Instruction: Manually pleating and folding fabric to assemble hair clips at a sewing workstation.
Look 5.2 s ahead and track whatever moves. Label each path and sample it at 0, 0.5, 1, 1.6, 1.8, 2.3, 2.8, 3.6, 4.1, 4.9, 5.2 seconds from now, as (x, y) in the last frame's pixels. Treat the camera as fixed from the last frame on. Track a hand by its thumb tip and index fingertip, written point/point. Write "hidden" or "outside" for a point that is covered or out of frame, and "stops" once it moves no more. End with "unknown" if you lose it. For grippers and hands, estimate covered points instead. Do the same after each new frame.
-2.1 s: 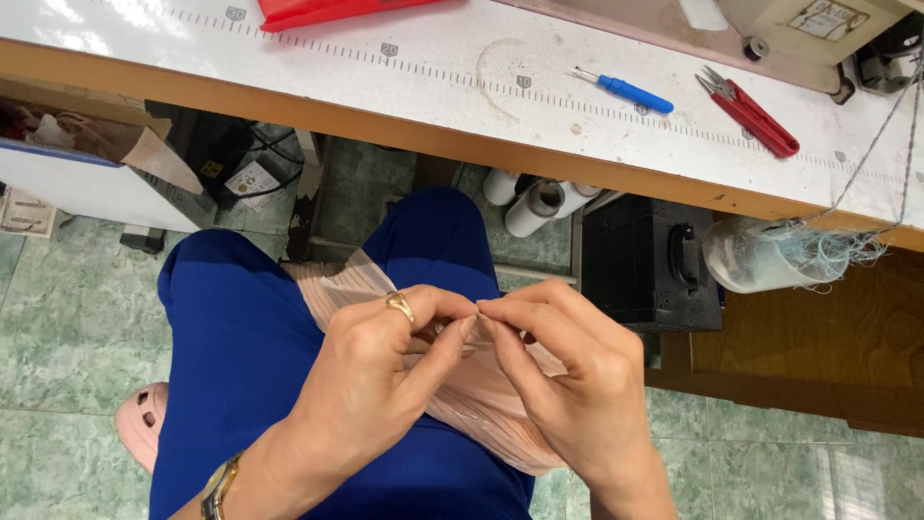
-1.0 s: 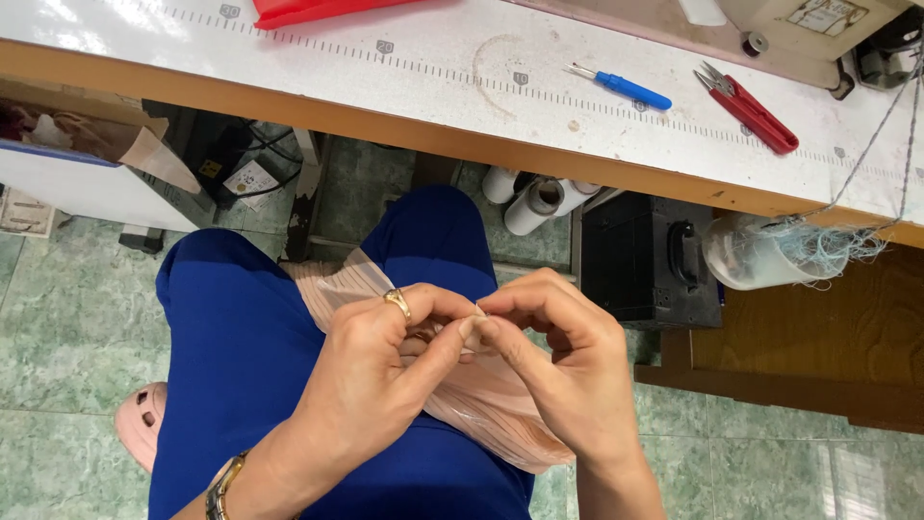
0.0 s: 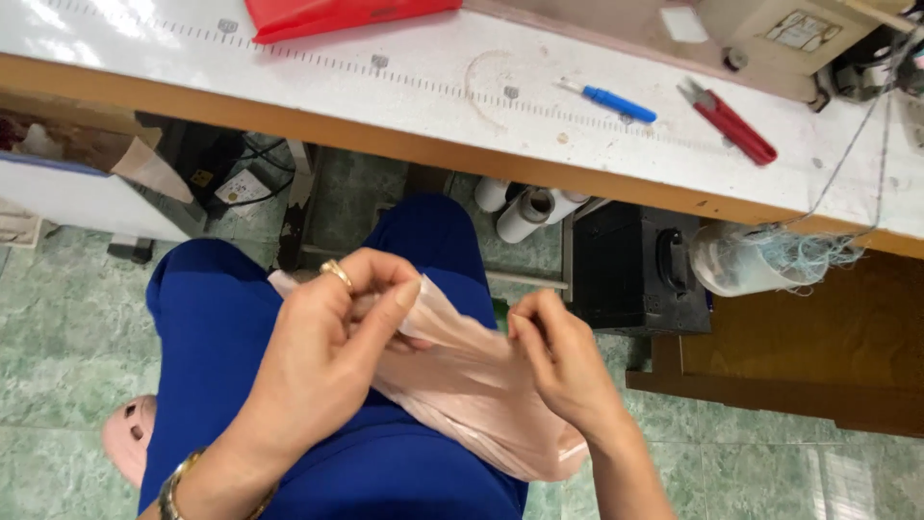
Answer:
pale pink pleated fabric strip: (462, 368) (460, 371) (460, 383) (469, 378) (470, 375) (473, 382) (474, 381) (441, 364) (437, 373) (451, 375) (449, 373)
left hand: (418, 293)/(425, 297) (431, 302)/(439, 313) (439, 325)/(444, 346) (440, 326)/(423, 355) (433, 320)/(418, 355) (428, 332)/(448, 340) (465, 333)/(455, 336) (408, 304)/(406, 319) (436, 313)/(433, 346) (415, 308)/(403, 323) (410, 306)/(389, 324)
right hand: (517, 319)/(517, 332) (485, 322)/(490, 339) (486, 331)/(480, 331) (523, 307)/(521, 321) (562, 296)/(553, 304) (498, 336)/(498, 348) (504, 324)/(506, 332) (474, 324)/(471, 336) (474, 330)/(470, 332) (550, 310)/(543, 323) (496, 337)/(494, 337)

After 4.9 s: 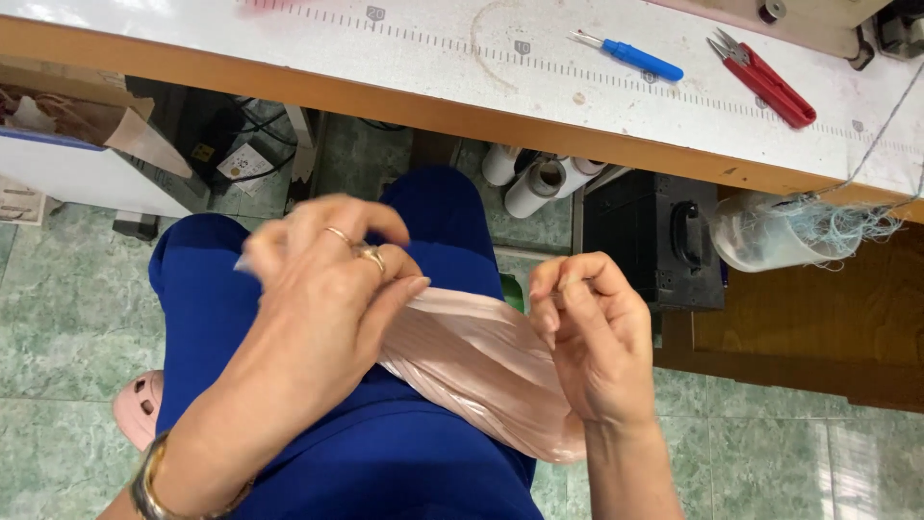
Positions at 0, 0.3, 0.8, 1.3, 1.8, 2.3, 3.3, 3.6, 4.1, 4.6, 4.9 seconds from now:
pale pink pleated fabric strip: (459, 350) (457, 347) (458, 356) (440, 339) (453, 346) (451, 350) (464, 351) (473, 357) (451, 337) (444, 341) (448, 351)
left hand: (420, 279)/(408, 295) (415, 278)/(393, 297) (468, 314)/(455, 321) (426, 277)/(433, 282) (444, 306)/(446, 302) (434, 302)/(439, 314) (418, 310)/(426, 328) (484, 330)/(484, 304) (440, 296)/(439, 293) (446, 307)/(440, 321) (454, 292)/(432, 337)
right hand: (565, 281)/(558, 295) (507, 310)/(504, 310) (504, 316)/(511, 331) (552, 296)/(555, 311) (497, 305)/(497, 320) (474, 308)/(469, 304) (508, 316)/(502, 318) (516, 314)/(526, 326) (540, 305)/(545, 323) (505, 323)/(498, 339) (505, 314)/(500, 314)

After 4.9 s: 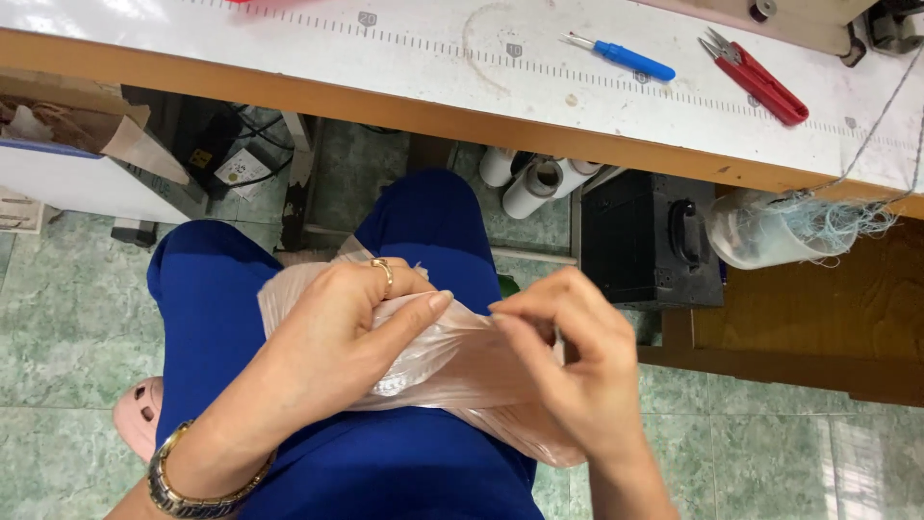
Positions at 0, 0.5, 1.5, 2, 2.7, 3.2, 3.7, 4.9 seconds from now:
pale pink pleated fabric strip: (440, 354) (446, 355) (449, 349) (454, 368) (436, 329) (448, 337) (430, 359) (451, 350)
left hand: (446, 294)/(425, 340) (453, 290)/(411, 345) (444, 278)/(390, 333) (472, 327)/(473, 335) (424, 278)/(420, 295) (425, 294)/(429, 314) (409, 297)/(398, 332) (439, 325)/(448, 306)
right hand: (497, 315)/(491, 316) (489, 303)/(486, 317) (566, 286)/(556, 299) (510, 303)/(504, 322) (477, 332)/(489, 316) (527, 295)/(515, 284) (441, 323)/(437, 314) (530, 304)/(518, 310)

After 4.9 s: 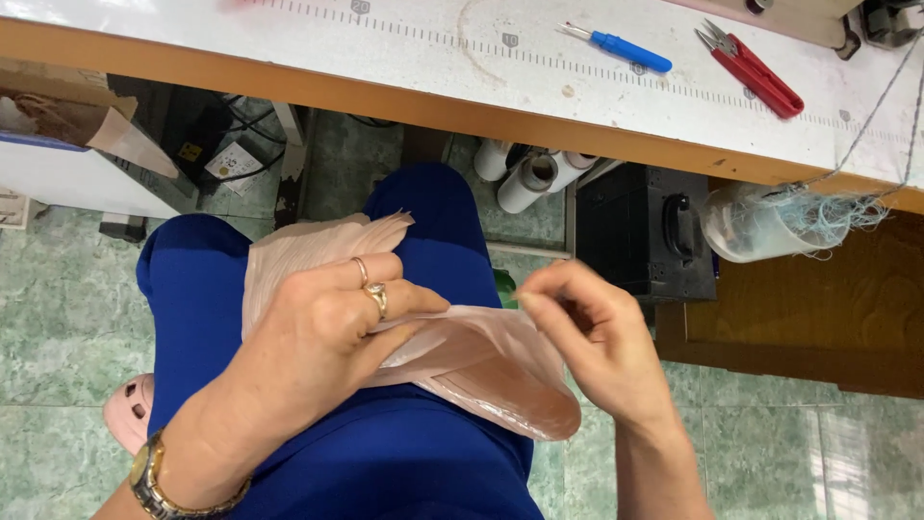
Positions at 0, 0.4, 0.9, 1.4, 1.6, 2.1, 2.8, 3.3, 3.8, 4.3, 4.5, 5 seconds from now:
pale pink pleated fabric strip: (448, 344) (456, 345) (443, 340) (447, 330) (454, 335) (448, 349) (460, 342) (467, 347) (460, 329) (464, 319) (474, 334) (471, 345)
left hand: (436, 318)/(445, 299) (434, 316)/(436, 316) (418, 291)/(426, 292) (427, 298)/(425, 322) (437, 297)/(438, 329) (449, 306)/(453, 333) (465, 307)/(468, 315) (475, 316)/(477, 335) (449, 287)/(453, 302) (436, 307)/(451, 314) (436, 309)/(437, 326) (452, 303)/(436, 337)
right hand: (527, 297)/(515, 304) (515, 316)/(520, 323) (556, 330)/(553, 349) (530, 310)/(523, 305) (523, 299)/(515, 303) (468, 313)/(465, 312) (517, 312)/(509, 311) (524, 320)/(525, 330) (494, 347)/(503, 354) (533, 312)/(521, 287) (515, 313)/(508, 312) (494, 315)/(484, 314)

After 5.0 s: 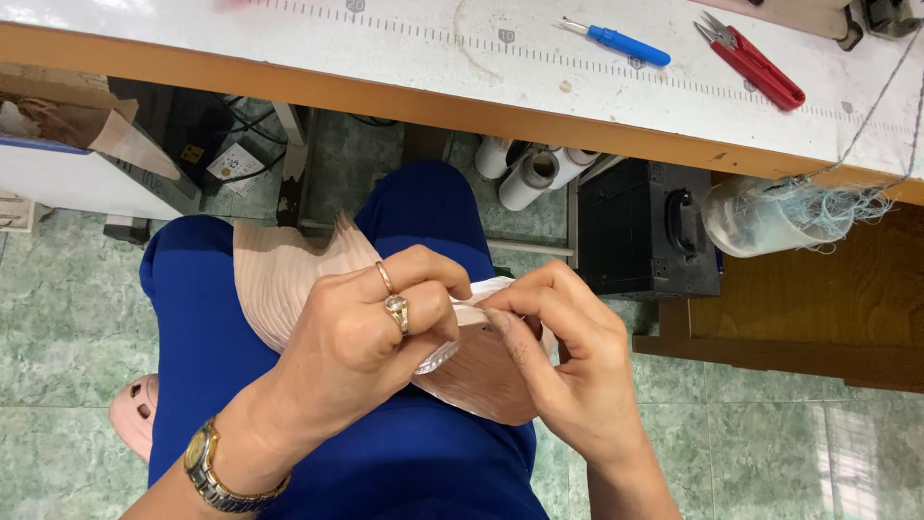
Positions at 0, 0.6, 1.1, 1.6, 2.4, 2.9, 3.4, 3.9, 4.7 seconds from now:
pale pink pleated fabric strip: (469, 344) (462, 360) (477, 340) (477, 338) (466, 311) (434, 300) (435, 306) (411, 335) (441, 312)
left hand: (450, 302)/(435, 336) (432, 285)/(430, 338) (450, 293)/(429, 337) (460, 302)/(467, 302) (460, 266)/(454, 266) (408, 250)/(408, 257) (408, 296)/(410, 313) (415, 286)/(417, 322) (441, 317)/(438, 317)
right hand: (492, 313)/(482, 312) (480, 315)/(478, 325) (553, 289)/(546, 303) (529, 320)/(531, 330) (513, 385)/(500, 383) (572, 408)/(579, 437) (617, 286)/(599, 273) (440, 311)/(438, 306) (522, 285)/(519, 295)

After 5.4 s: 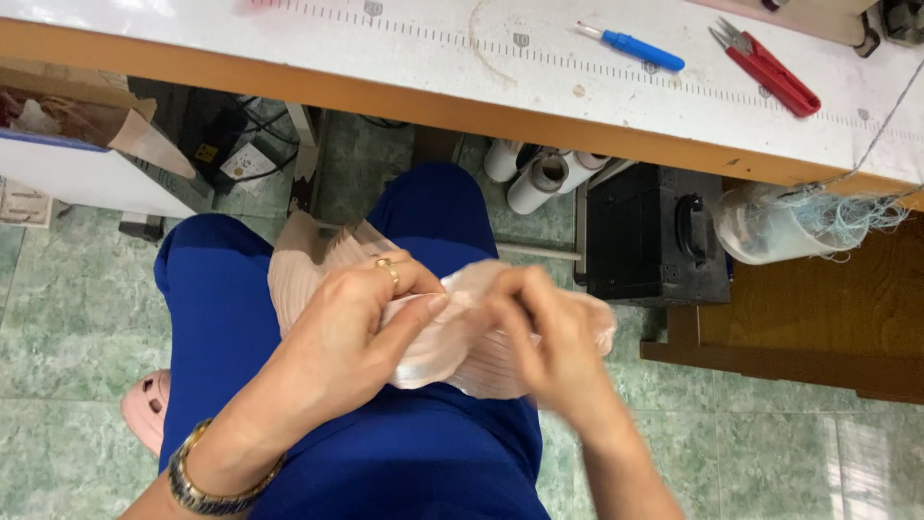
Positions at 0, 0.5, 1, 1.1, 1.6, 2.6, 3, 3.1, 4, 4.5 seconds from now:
pale pink pleated fabric strip: (448, 325) (451, 312) (445, 316) (440, 319) (445, 310) (474, 305) (455, 298) (462, 300) (457, 317) (448, 330)
left hand: (439, 294)/(446, 316) (464, 319)/(452, 315) (437, 303)/(419, 335) (435, 304)/(416, 339) (424, 307)/(406, 336) (445, 324)/(452, 315) (421, 296)/(417, 296) (438, 299)/(431, 298) (439, 286)/(396, 339) (449, 294)/(411, 345)
right hand: (509, 298)/(507, 297) (489, 311)/(492, 320) (468, 312)/(464, 312) (457, 319)/(450, 311) (581, 276)/(571, 285) (517, 311)/(520, 319) (550, 293)/(551, 304) (505, 311)/(511, 307) (489, 296)/(485, 297) (472, 316)/(474, 319)

